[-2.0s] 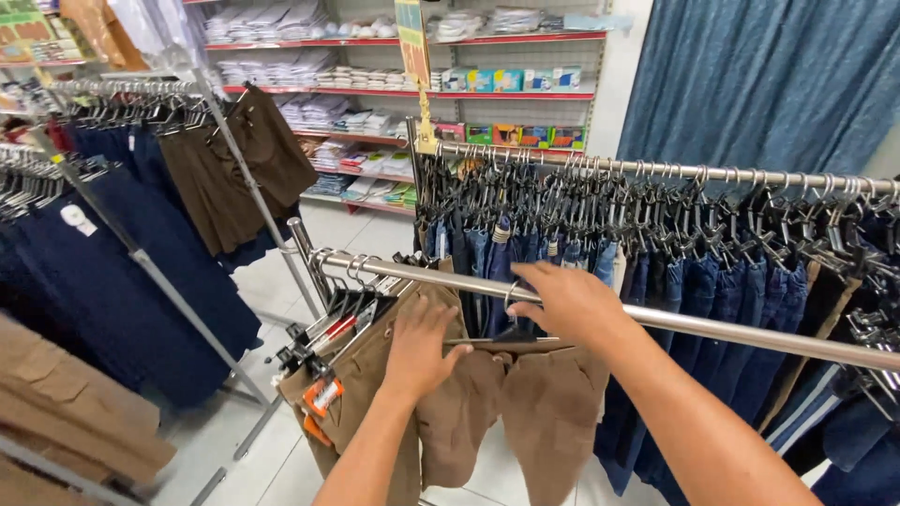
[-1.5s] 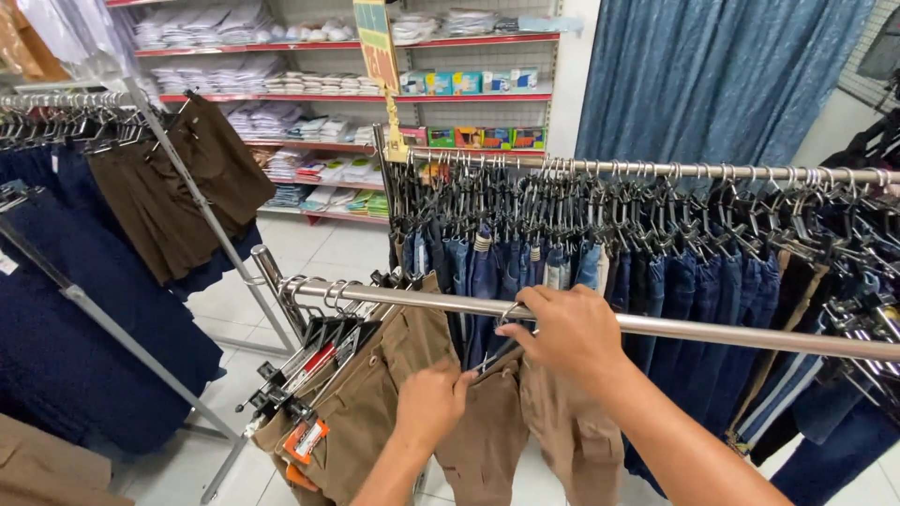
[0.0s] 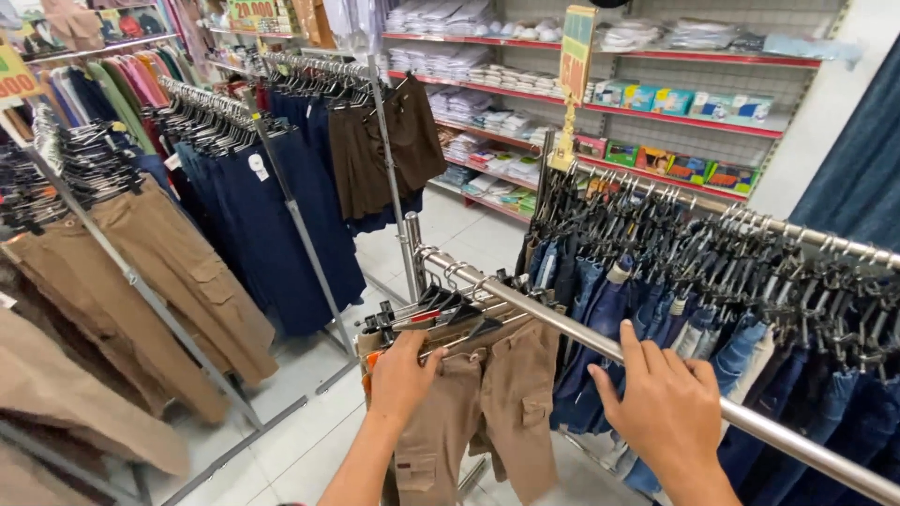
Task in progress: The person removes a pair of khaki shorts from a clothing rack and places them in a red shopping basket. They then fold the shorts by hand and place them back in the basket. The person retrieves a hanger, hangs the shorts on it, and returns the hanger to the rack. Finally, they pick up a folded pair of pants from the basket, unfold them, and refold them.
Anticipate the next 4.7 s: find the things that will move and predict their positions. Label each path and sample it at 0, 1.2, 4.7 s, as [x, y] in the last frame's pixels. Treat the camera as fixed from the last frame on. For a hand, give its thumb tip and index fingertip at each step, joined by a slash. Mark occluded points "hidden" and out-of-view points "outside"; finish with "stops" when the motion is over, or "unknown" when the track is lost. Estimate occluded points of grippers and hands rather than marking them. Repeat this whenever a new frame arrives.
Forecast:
tan cargo pants on hanger: [478, 391] [480, 393] [464, 467]
left hand: [439, 346]/[425, 341] [460, 355]/[491, 320] outside
right hand: [594, 364]/[626, 319] [606, 354]/[628, 328] outside

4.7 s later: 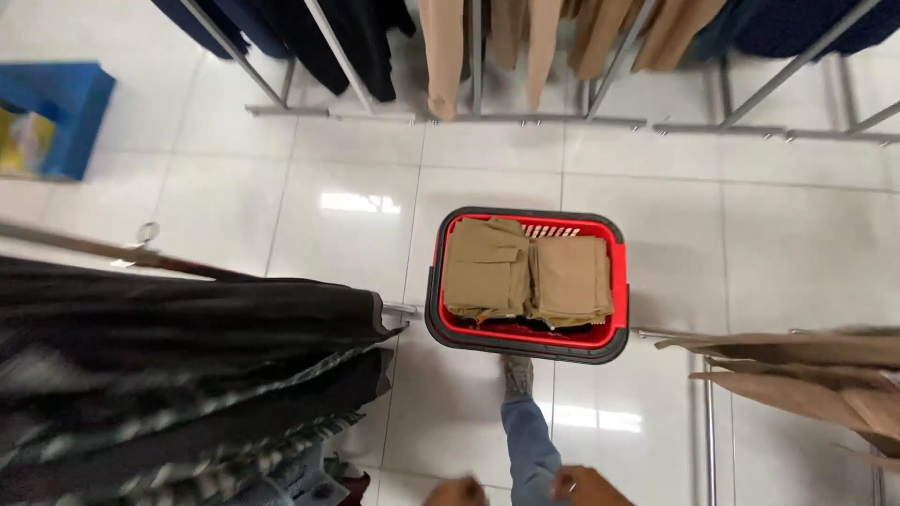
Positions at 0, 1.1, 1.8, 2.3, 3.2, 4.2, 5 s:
olive khaki elastic-waist pants: [487, 267] [545, 301] [401, 441] outside outside outside outside
left hand: [476, 497]/[471, 500] [501, 313]/[521, 299] [420, 450]/[409, 420] unknown
right hand: [552, 489]/[555, 492] [590, 333]/[547, 349] outside/[451, 498] outside outside outside outside

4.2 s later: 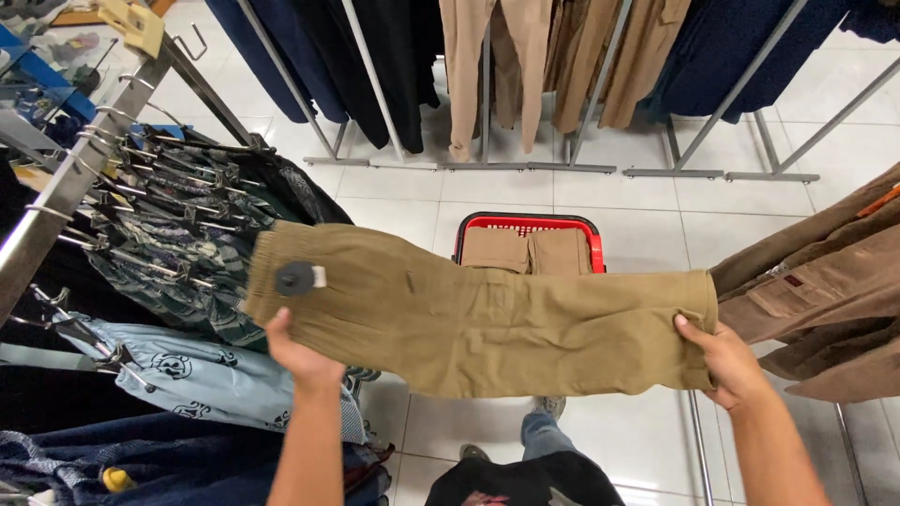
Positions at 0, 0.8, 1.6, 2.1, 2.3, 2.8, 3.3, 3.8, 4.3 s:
olive khaki elastic-waist pants: [485, 323] [421, 322] [449, 335] [492, 360] [500, 345] [481, 324] [483, 329] [506, 341] [492, 354]
left hand: [291, 310]/[305, 278] [327, 289]/[341, 266] [437, 311]/[455, 283] [453, 399]/[468, 259] [466, 362]/[451, 279] [430, 296]/[425, 264] [416, 287]/[403, 276] [431, 322]/[388, 323] [411, 313]/[375, 320]
right hand: [673, 320]/[666, 315] [606, 385]/[599, 373] [481, 329]/[487, 279] [511, 306]/[513, 299] [552, 295]/[554, 286] [579, 277]/[575, 256] [589, 280]/[604, 273] [612, 296]/[631, 299] [626, 306]/[641, 301]

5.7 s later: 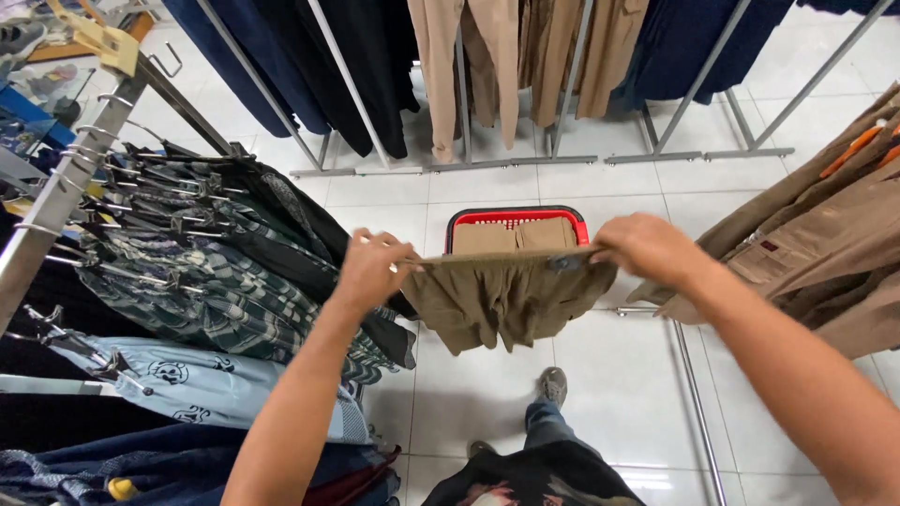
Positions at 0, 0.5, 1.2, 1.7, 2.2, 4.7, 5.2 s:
olive khaki elastic-waist pants: [506, 295] [508, 304] [519, 327] [517, 228] [516, 203] hidden hidden
left hand: [420, 269]/[415, 263] [420, 276]/[417, 273] [458, 338]/[460, 340] [475, 247]/[474, 247] [480, 194]/[477, 186] outside outside
right hand: [594, 260]/[596, 250] [595, 272]/[603, 262] [588, 332]/[592, 330] [575, 244]/[576, 242] [546, 187]/[547, 179] unknown

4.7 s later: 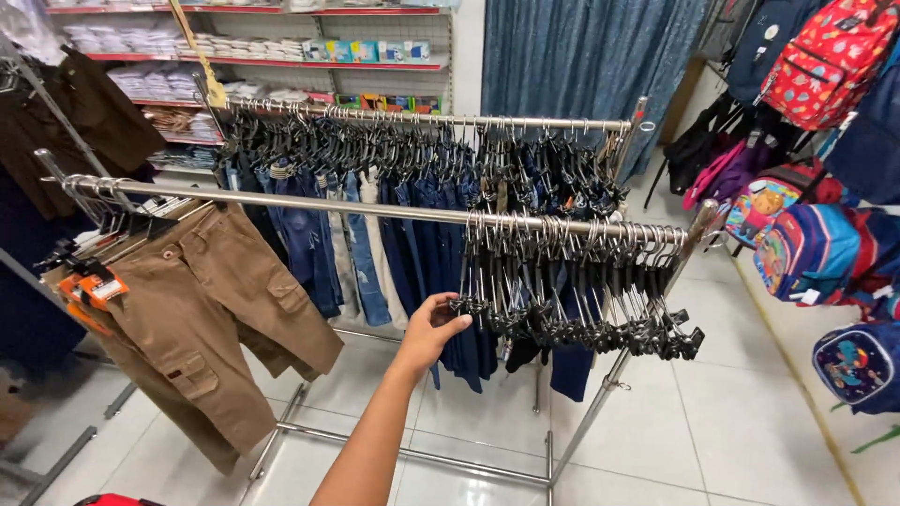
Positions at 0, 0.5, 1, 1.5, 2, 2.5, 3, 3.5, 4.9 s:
black and metal clip hanger: [468, 274] [428, 264] [354, 327] [392, 479] [401, 481] [409, 488] outside outside outside
left hand: [470, 319]/[457, 294] [415, 298]/[410, 278] [299, 397]/[317, 363] outside outside outside outside/[374, 496] outside/[390, 495] outside

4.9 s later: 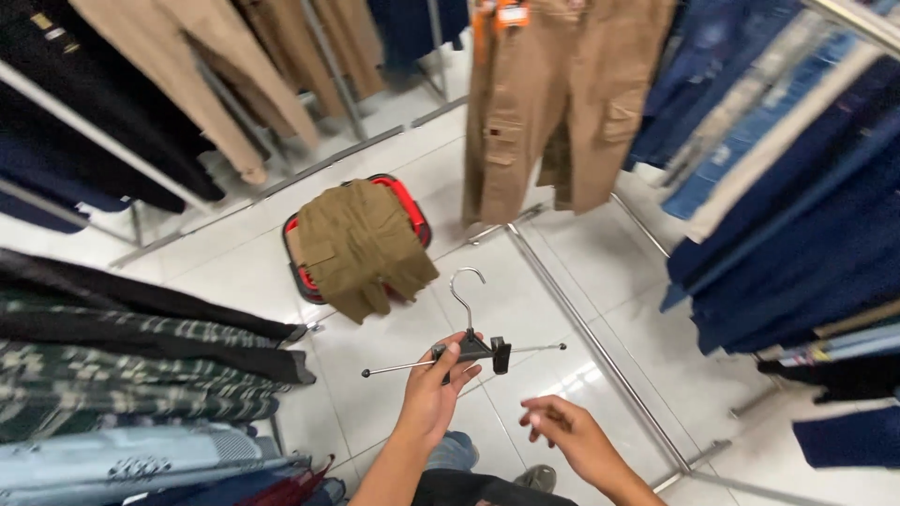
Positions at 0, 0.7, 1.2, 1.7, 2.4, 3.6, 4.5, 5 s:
olive khaki elastic-waist pants: [361, 246] [361, 246] [361, 246] [361, 246] [366, 240] [322, 252] [320, 296] [278, 311]
black and metal clip hanger: [471, 349] [387, 347] [382, 257] [380, 186] [364, 167] [391, 189] [383, 229] [281, 251]
left hand: [456, 345]/[466, 336] [389, 346]/[396, 342] [327, 311]/[335, 315] [322, 232]/[319, 236] [312, 212]/[309, 212] [206, 255]/[206, 256] [223, 279]/[222, 275] [209, 298]/[210, 294]
right hand: [534, 410]/[525, 408] [384, 364]/[361, 336] [374, 269]/[381, 260] [374, 193]/[383, 191] [354, 173]/[363, 175] [382, 200]/[378, 193] [383, 243]/[361, 227] [268, 250]/[270, 247]

